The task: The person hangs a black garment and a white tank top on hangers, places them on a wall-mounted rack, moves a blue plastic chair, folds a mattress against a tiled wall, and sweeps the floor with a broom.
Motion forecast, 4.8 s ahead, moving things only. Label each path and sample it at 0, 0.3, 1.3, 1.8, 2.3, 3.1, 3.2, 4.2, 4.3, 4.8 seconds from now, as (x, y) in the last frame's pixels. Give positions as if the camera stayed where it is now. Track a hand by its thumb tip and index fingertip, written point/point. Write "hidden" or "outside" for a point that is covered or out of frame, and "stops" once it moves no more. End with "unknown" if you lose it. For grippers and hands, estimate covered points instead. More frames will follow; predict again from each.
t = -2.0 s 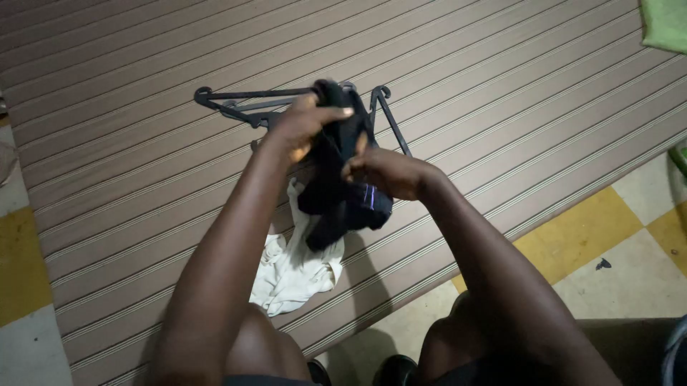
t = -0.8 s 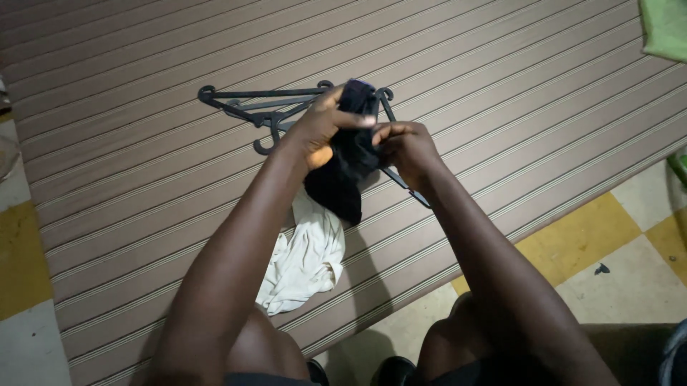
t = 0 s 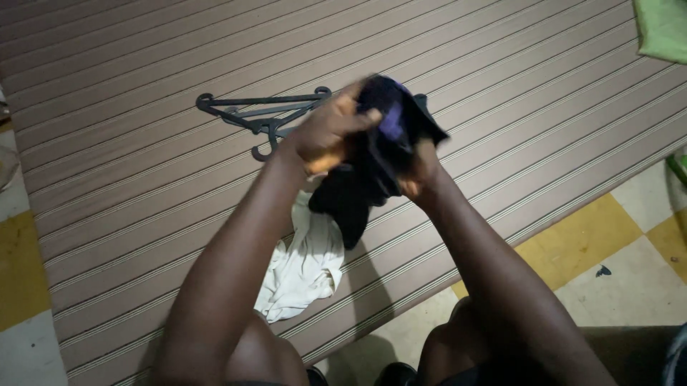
black shorts with purple stripes: (370, 155) (349, 133) (310, 124) (314, 132) (339, 154) (346, 141) (343, 141) (352, 154) (357, 146) (321, 121)
black plastic hanger: (409, 185) (409, 185) (409, 185) (409, 185) (409, 185) (409, 185) (409, 185) (409, 185) (409, 185) (389, 151)
left hand: (379, 114)/(392, 82) (304, 60)/(326, 61) (253, 70)/(259, 42) (271, 96)/(271, 41) (294, 124)/(266, 113) (327, 60)/(332, 68) (319, 50)/(324, 69) (318, 167)/(301, 126) (323, 201)/(313, 165) (298, 82)/(288, 63)
right hand: (408, 108)/(370, 112) (397, 110)/(379, 98) (396, 122)/(399, 111) (378, 133)/(381, 118) (402, 100)/(413, 102) (419, 114)/(421, 112) (415, 118)/(421, 110) (414, 94)/(388, 92) (422, 90)/(392, 97) (400, 187)/(400, 175)

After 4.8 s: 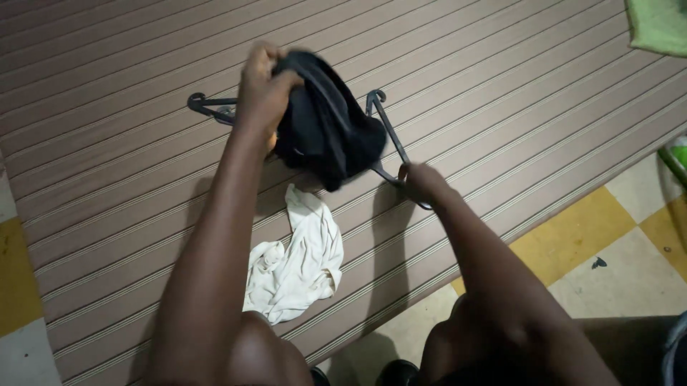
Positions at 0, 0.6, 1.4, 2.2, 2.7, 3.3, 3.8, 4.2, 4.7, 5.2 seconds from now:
black shorts with purple stripes: (324, 120) (296, 167) (319, 180) (327, 165) (295, 215) hidden (175, 39) (346, 110) (326, 70) (248, 67)
black plastic hanger: (391, 150) (401, 159) (478, 97) hidden hidden hidden hidden hidden hidden hidden
left hand: (303, 82)/(293, 64) (283, 92)/(268, 83) (303, 94)/(302, 80) outside/(333, 9) unknown
right hand: (400, 187)/(400, 175) (402, 195)/(408, 194) (412, 150)/(406, 143) (508, 46)/(509, 7) unknown

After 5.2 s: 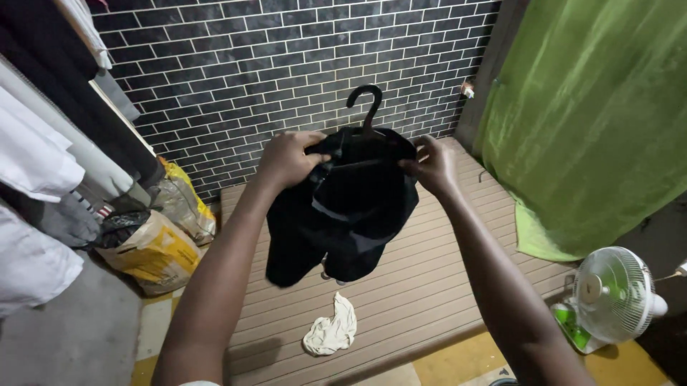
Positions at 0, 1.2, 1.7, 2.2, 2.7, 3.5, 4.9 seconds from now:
black shorts with purple stripes: (343, 204) (349, 222) (332, 181) (335, 178) (317, 201) (156, 176) outside
black plastic hanger: (363, 134) (349, 147) (368, 94) (348, 91) (307, 110) (97, 69) outside
left hand: (328, 160)/(330, 142) (303, 197)/(291, 157) (271, 185)/(236, 127) (265, 115)/(255, 107) (260, 137)/(255, 134) (32, 92)/outside outside
right hand: (401, 163)/(412, 146) (377, 164)/(381, 158) (390, 121)/(394, 116) (372, 120)/(376, 112) (346, 120)/(343, 111) (196, 73)/(200, 64) outside

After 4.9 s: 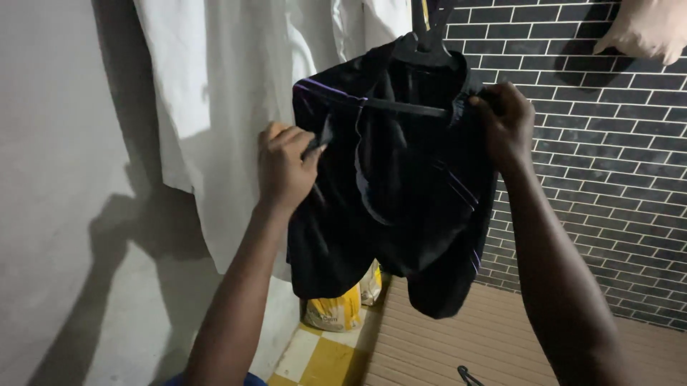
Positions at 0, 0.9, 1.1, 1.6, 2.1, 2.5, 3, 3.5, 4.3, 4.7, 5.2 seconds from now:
black shorts with purple stripes: (389, 182) (356, 169) (329, 153) (289, 93) (249, 3) outside outside outside outside stops
black plastic hanger: (413, 70) (364, 38) (337, 18) outside outside outside outside outside outside hidden hidden
left hand: (320, 147)/(313, 134) (295, 59)/(278, 21) (267, 22)/(263, 16) outside outside outside outside outside outside outside (372, 199)/(383, 181)
right hand: (473, 100)/(482, 98) (427, 73)/(436, 70) (403, 55)/(412, 51) outside outside outside outside outside outside outside (440, 167)/(443, 108)

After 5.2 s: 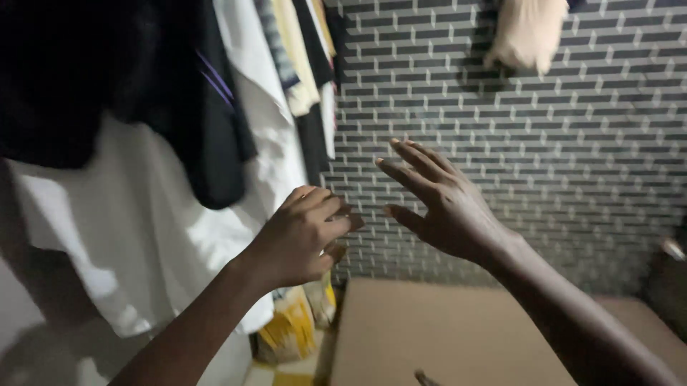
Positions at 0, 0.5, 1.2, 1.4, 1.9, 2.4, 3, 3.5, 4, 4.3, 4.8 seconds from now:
left hand: (332, 250)/(340, 230) (418, 348)/(440, 317) outside outside outside outside outside outside outside outside outside
right hand: (389, 212)/(382, 160) (499, 303)/(489, 252) outside/(523, 376) outside outside outside outside outside outside outside outside

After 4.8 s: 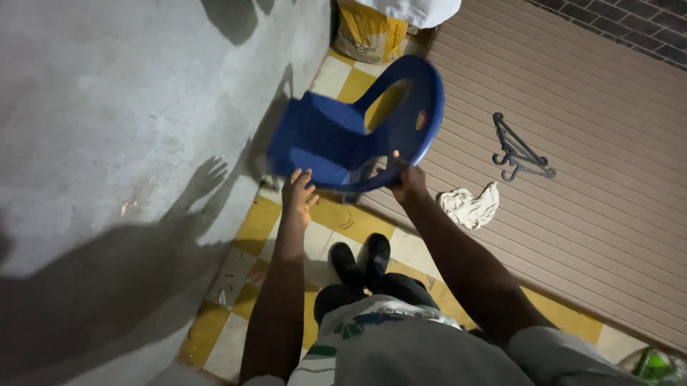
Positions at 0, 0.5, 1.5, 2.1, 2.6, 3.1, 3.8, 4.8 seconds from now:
blue plastic chair: (354, 131) (348, 106) (329, 102) stops
black plastic hanger: (515, 143) (515, 143) (515, 143) (515, 143) (515, 143) (515, 143) (515, 143) (575, 123)
left hand: (308, 173)/(300, 170) (311, 168)/(305, 161) (423, 171)/(417, 157) (477, 177)/(461, 161) (497, 178)/(476, 154) (502, 181)/(496, 151) (541, 143)/(547, 129) (525, 150)/(537, 151)
right hand: (396, 152)/(396, 150) (366, 137)/(363, 140) (485, 171)/(469, 164) (571, 196)/(550, 190) (568, 203)/(553, 201) (540, 190)/(537, 188) (534, 154)/(545, 144) (534, 170)/(535, 153)

